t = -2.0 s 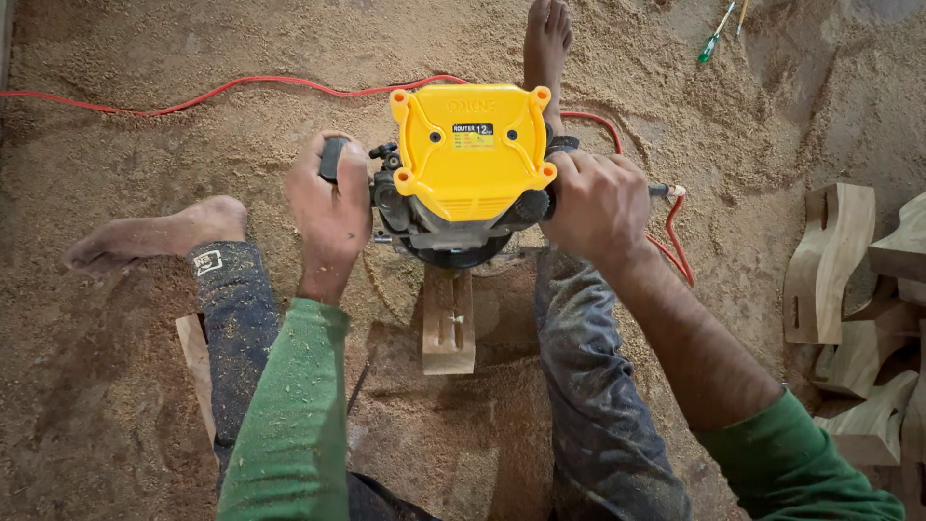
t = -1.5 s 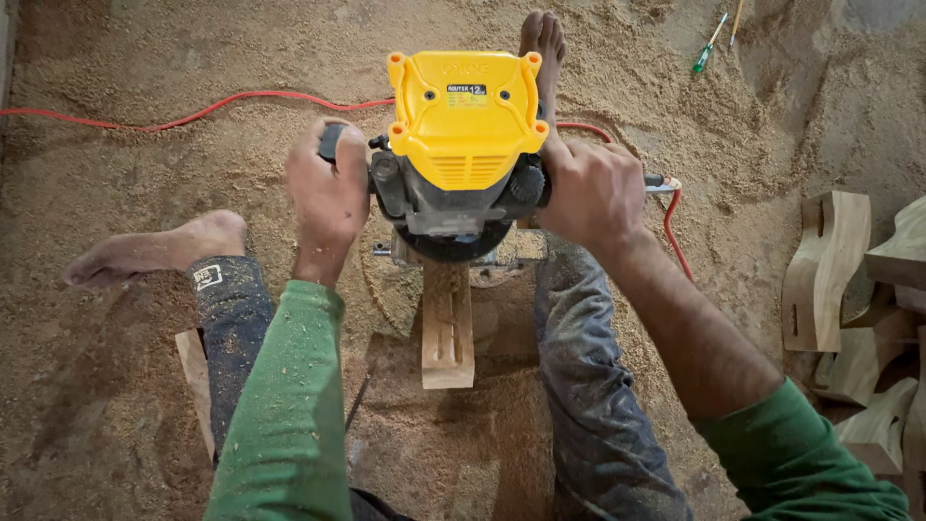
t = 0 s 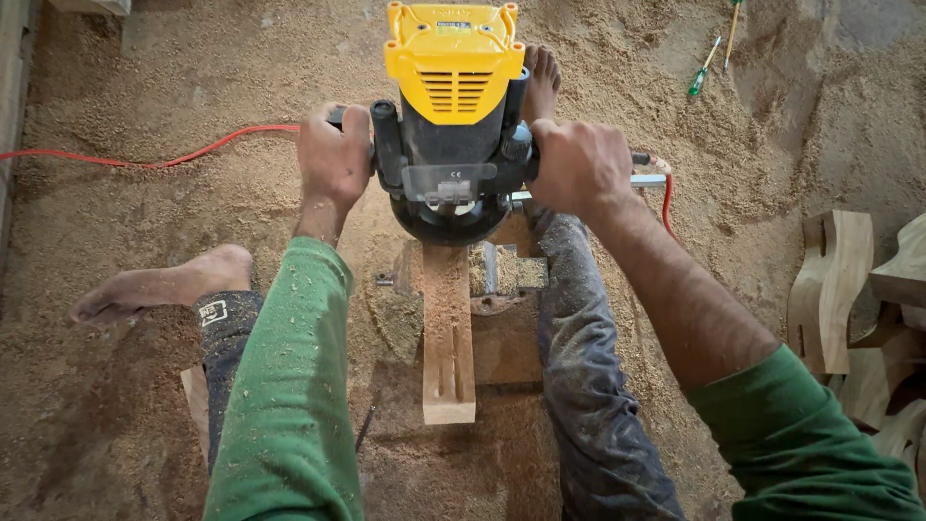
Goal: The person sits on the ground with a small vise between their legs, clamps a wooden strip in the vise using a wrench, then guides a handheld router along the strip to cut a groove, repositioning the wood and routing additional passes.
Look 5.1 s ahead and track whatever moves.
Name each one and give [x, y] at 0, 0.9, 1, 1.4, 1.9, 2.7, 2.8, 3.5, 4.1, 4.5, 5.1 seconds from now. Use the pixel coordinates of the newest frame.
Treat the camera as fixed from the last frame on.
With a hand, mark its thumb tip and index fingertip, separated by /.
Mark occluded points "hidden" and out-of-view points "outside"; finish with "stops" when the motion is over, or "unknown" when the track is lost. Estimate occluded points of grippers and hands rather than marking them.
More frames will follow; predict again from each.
yellow and black handheld router: [451, 127] [452, 113] [452, 110] [452, 101] [451, 92] [451, 84] [452, 83] [487, 79] [479, 270] [459, 293] [459, 291]
left hand: [355, 107]/[353, 135] [359, 83]/[360, 116] [360, 81]/[361, 113] [362, 73]/[362, 111] [363, 66]/[360, 102] [365, 57]/[362, 92] [364, 56]/[363, 92] outside/[347, 24] [380, 256]/[381, 296] [355, 285]/[361, 328] [355, 288]/[358, 322]
right hand: [521, 163]/[552, 158] [519, 134]/[551, 135] [524, 128]/[550, 131] [524, 127]/[549, 128] [521, 115]/[545, 120] [531, 105]/[540, 102] [528, 105]/[540, 102] [602, 81]/[605, 58] [589, 298]/[577, 283] [563, 317]/[549, 300] [551, 320]/[550, 304]

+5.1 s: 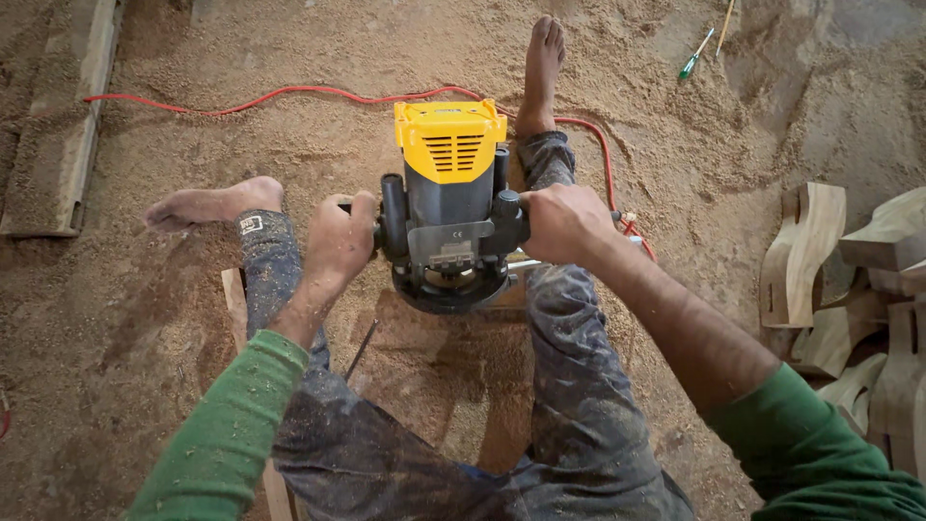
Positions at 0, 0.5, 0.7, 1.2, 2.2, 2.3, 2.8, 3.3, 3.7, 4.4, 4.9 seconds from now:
yellow and black handheld router: [450, 205] [450, 217] [449, 218] [452, 214] [453, 204] [453, 203] [453, 201] [455, 196] [452, 190] [456, 184] [453, 168]
left hand: [366, 193]/[367, 229] [363, 201]/[372, 215] [359, 198]/[366, 221] [364, 193]/[367, 214] [366, 186]/[367, 203] [366, 185]/[368, 205] [368, 181]/[371, 201] [370, 175]/[371, 190] [368, 171]/[371, 178] [365, 155]/[371, 161] [361, 140]/[369, 146]
right hand: [526, 235]/[527, 224] [517, 232]/[521, 217] [514, 232]/[531, 228] [511, 234]/[521, 212] [515, 228]/[534, 218] [514, 226]/[536, 218] [506, 218]/[537, 215] [530, 208]/[540, 206] [523, 203]/[537, 202] [543, 185]/[540, 183] [528, 174]/[532, 166]

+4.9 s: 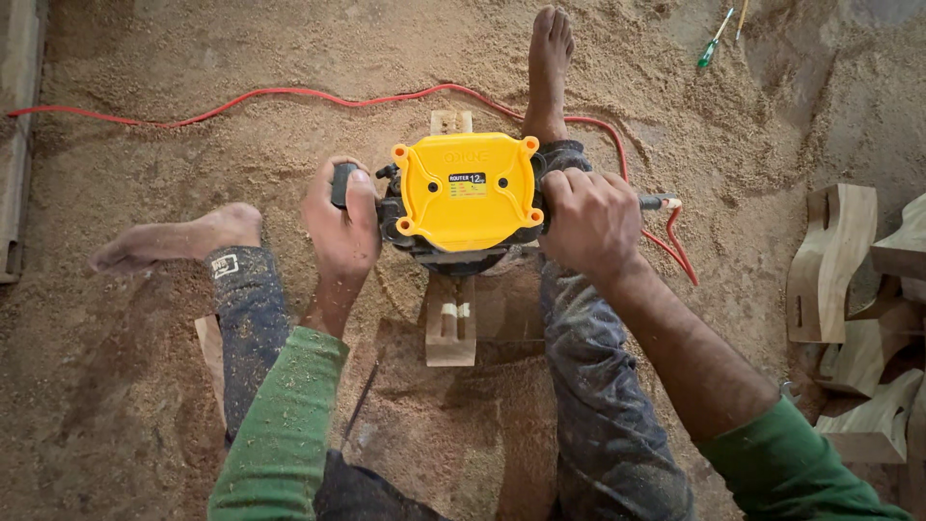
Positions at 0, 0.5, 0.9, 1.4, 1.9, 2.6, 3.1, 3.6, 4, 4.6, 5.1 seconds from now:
yellow and black handheld router: [464, 198] [466, 175] [464, 129] [461, 84] [470, 44] [713, 96] [761, 92] [790, 106] [804, 120] [625, 248] [523, 269]
grooved wooden strip: [450, 310] [450, 310] [450, 310] [450, 310] [450, 310] [461, 243] [492, 269] [461, 154] stops
left hand: [355, 174]/[364, 178] [359, 143]/[364, 153] [361, 100]/[366, 118] [365, 54]/[368, 74] [383, 4]/[381, 30] [457, 292]/[442, 280] [447, 169]/[430, 138] [482, 225]/[468, 201] [494, 393]/[507, 372] [504, 275]/[435, 197] [428, 281]/[412, 274]
right hand: [548, 198]/[554, 189] [520, 179]/[556, 175] [516, 160]/[557, 128] [535, 112]/[557, 114] [545, 69]/[553, 67] [655, 194]/[713, 151] [700, 193]/[736, 182] [735, 196]/[775, 181] [768, 211]/[796, 195] [640, 272]/[667, 243] [604, 300]/[613, 270]

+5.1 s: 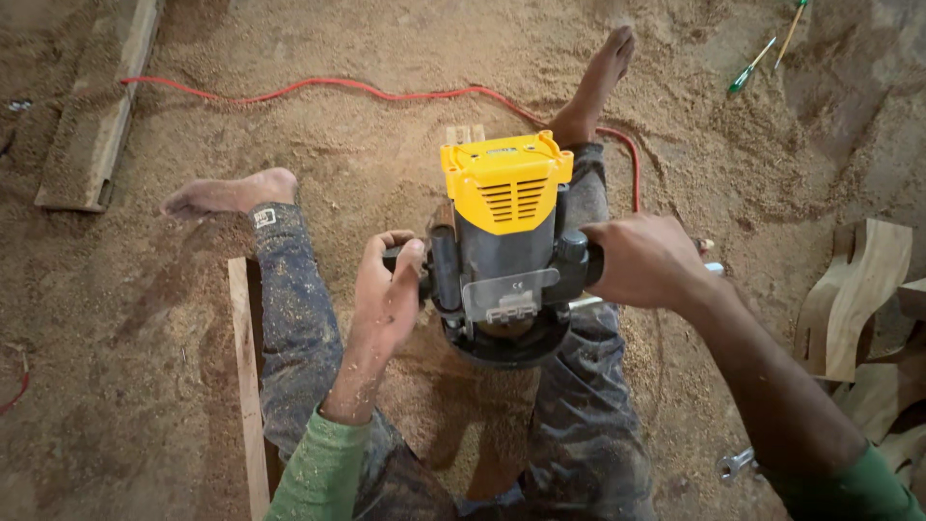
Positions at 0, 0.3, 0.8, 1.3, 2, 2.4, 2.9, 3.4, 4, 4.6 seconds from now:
yellow and black handheld router: [505, 246] [491, 247] [489, 252] [492, 251] [497, 230] [495, 225] [495, 220] [495, 217] [492, 210] [495, 202]
left hand: [416, 243]/[408, 240] [403, 237]/[398, 243] [405, 251]/[392, 244] [392, 247]/[399, 257] [398, 225]/[401, 236] [397, 223]/[401, 231] [394, 216]/[400, 224] [392, 205]/[401, 214] [387, 190]/[395, 191] [387, 171]/[394, 177]
right hand: [577, 284]/[592, 259] [560, 273]/[577, 261] [558, 269]/[560, 246] [573, 265]/[574, 256] [583, 250]/[575, 230] [557, 257]/[573, 222] [546, 253]/[573, 217] [559, 217]/[578, 211] [552, 192]/[579, 193] [551, 186]/[583, 190]

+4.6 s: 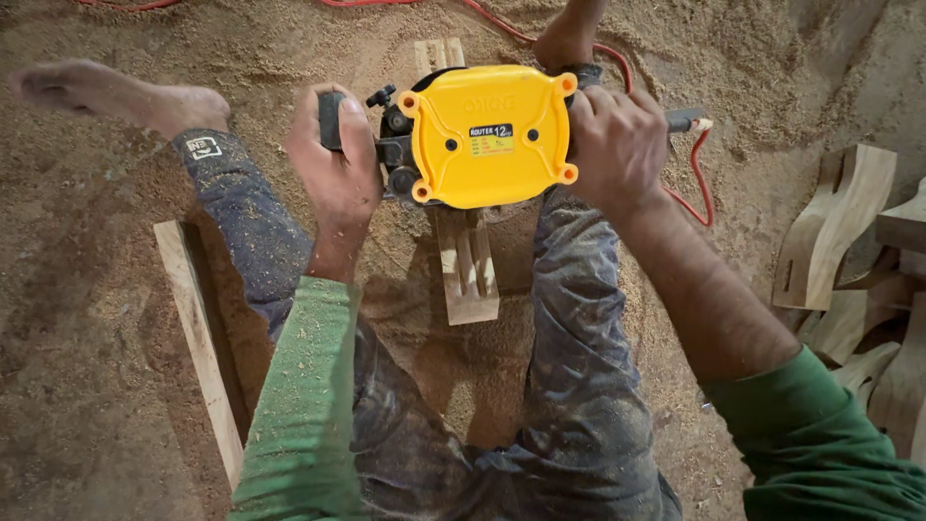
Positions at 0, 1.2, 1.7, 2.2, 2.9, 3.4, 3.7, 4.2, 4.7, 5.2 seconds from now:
yellow and black handheld router: [482, 140] [482, 156] [488, 154] [487, 155] [490, 154] [491, 156] [490, 157] [489, 161] [489, 165] [492, 174]
left hand: [346, 105]/[355, 113] [356, 132]/[364, 145] [359, 135]/[368, 147] [365, 138]/[371, 155] [374, 144]/[376, 163] [374, 148]/[380, 168] [375, 150]/[378, 170] [376, 152]/[379, 173] [377, 158]/[380, 182] [377, 163]/[381, 186]
right hand: [545, 118]/[582, 122] [562, 166]/[577, 155] [550, 171]/[572, 151] [555, 187]/[577, 158] [547, 198]/[575, 166] [544, 206]/[576, 174] [548, 204]/[572, 177] [567, 203]/[573, 178] [559, 210]/[578, 191] [554, 226]/[584, 201]

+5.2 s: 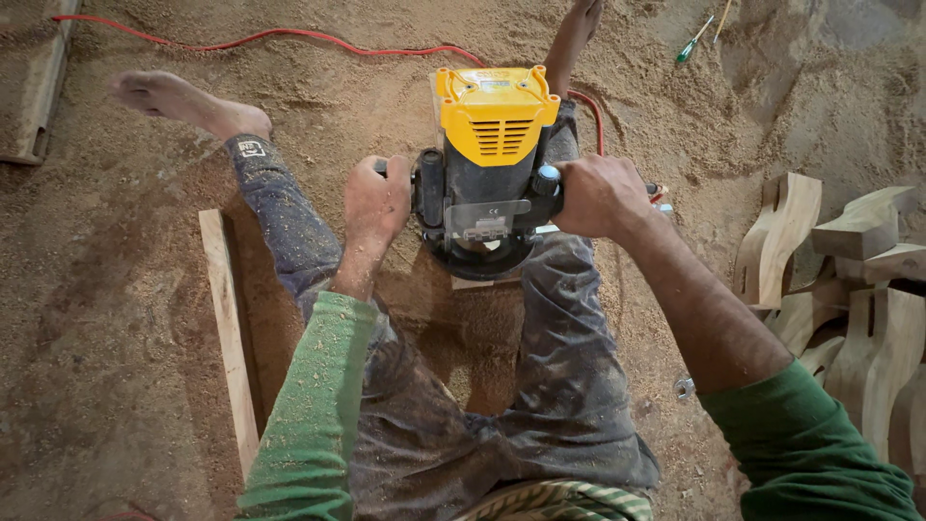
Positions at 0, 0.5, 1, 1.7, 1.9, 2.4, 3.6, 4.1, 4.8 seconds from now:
yellow and black handheld router: [489, 171] [492, 174] [493, 175] [544, 58] [625, 46] [725, 55] [703, 99] [711, 130] [720, 157]
left hand: [398, 157]/[398, 180] [398, 161]/[396, 185] [400, 165]/[397, 189] [379, 37]/[386, 72] outside [450, 181]/[473, 153] [498, 228]/[466, 178] [454, 106]/[447, 90] [445, 97]/[446, 104]
right hand: [540, 216]/[563, 197] [539, 221]/[563, 201] [547, 222]/[572, 208] [608, 85]/[652, 72] [661, 50]/[697, 38] [671, 83]/[746, 62] [670, 141]/[718, 140] [676, 171]/[732, 174] [677, 181]/[734, 199]

